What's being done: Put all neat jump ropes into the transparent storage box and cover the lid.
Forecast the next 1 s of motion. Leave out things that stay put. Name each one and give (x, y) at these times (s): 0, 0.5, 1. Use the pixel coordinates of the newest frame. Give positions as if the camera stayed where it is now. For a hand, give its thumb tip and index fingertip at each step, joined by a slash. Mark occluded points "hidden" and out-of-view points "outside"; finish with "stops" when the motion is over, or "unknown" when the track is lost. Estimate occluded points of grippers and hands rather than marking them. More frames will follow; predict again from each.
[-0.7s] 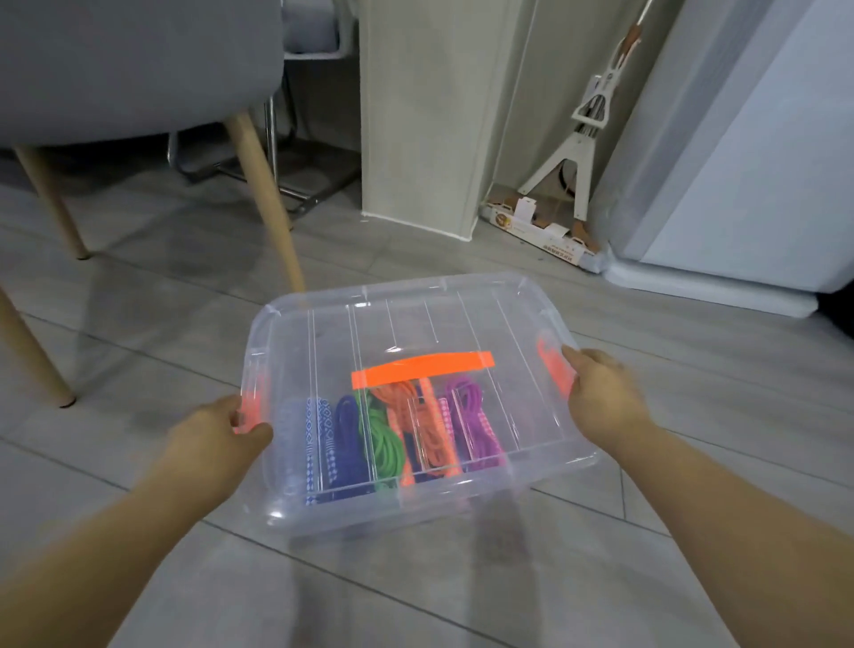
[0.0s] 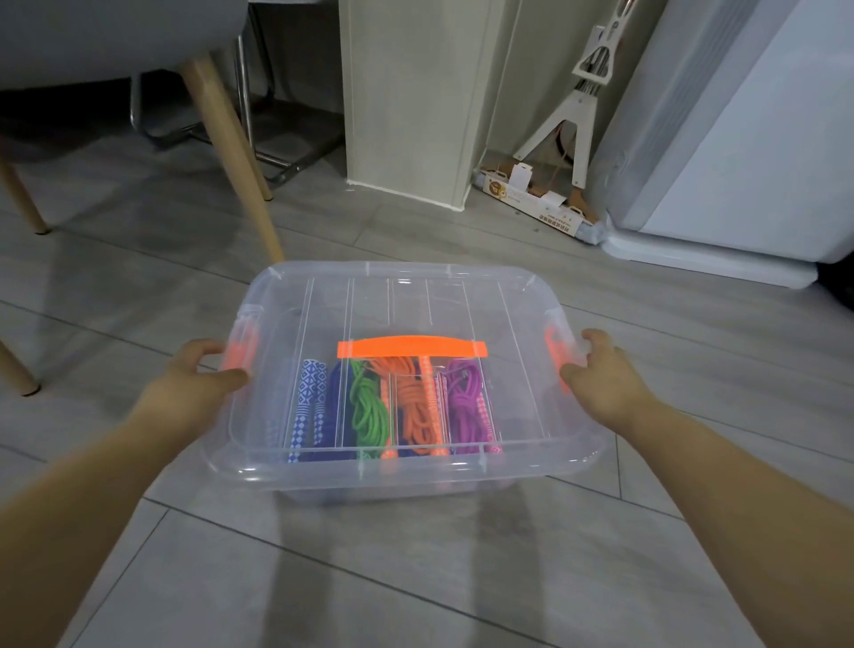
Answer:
left hand: (247, 376)/(231, 349) (253, 371)/(239, 366) (232, 370)/(221, 373)
right hand: (566, 365)/(580, 330) (566, 371)/(574, 378) (571, 368)/(572, 370)

